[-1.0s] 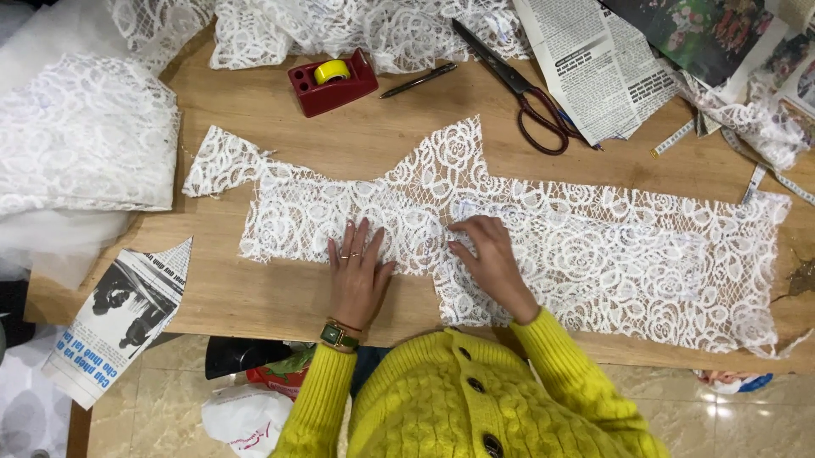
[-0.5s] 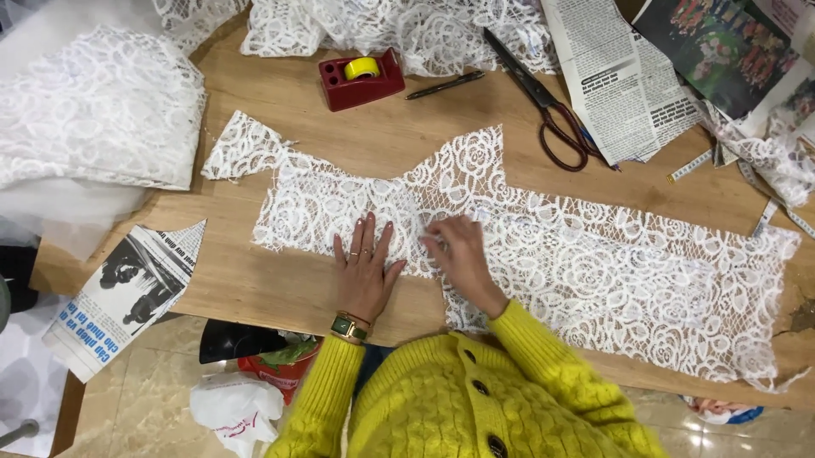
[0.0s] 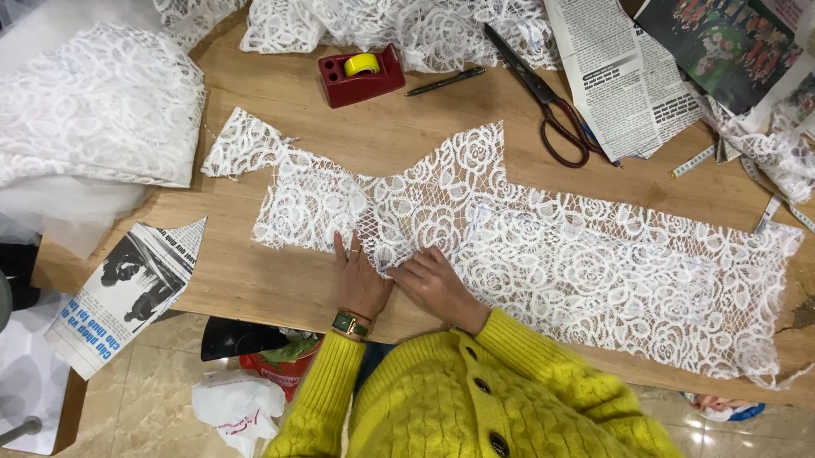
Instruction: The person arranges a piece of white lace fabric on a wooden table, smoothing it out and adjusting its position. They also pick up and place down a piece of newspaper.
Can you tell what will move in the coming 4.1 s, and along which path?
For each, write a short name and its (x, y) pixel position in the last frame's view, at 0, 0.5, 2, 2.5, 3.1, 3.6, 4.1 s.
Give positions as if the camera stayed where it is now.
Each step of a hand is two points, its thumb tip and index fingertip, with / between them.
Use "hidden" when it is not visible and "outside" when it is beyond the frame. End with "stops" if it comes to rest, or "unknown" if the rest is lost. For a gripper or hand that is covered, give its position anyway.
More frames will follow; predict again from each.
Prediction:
left hand: (397, 267)/(387, 235) (382, 279)/(379, 249) (379, 282)/(377, 249) (379, 284)/(378, 250) (378, 287)/(377, 252) (377, 284)/(379, 251) (412, 261)/(385, 229)
right hand: (393, 278)/(389, 274) (390, 292)/(391, 289) (392, 293)/(391, 290) (392, 295)/(390, 291) (390, 295)/(392, 290) (391, 297)/(389, 290) (418, 259)/(420, 257)

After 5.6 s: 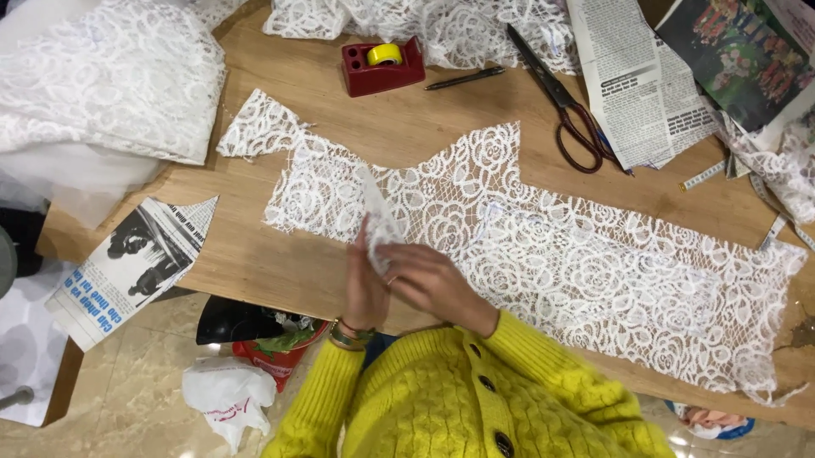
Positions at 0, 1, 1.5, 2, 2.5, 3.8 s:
small white lace piece: (369, 214) (353, 239) (377, 225) (418, 209) (480, 235) (451, 235)
left hand: (352, 248)/(374, 218) (320, 253)/(353, 236) (332, 234)/(355, 215) (373, 213)/(403, 195) (389, 242)/(411, 239) (380, 227)/(433, 224)
right hand: (388, 284)/(385, 281) (366, 335)/(362, 327) (396, 323)/(393, 315) (462, 263)/(451, 268) (574, 201)/(533, 179) (497, 254)/(511, 262)

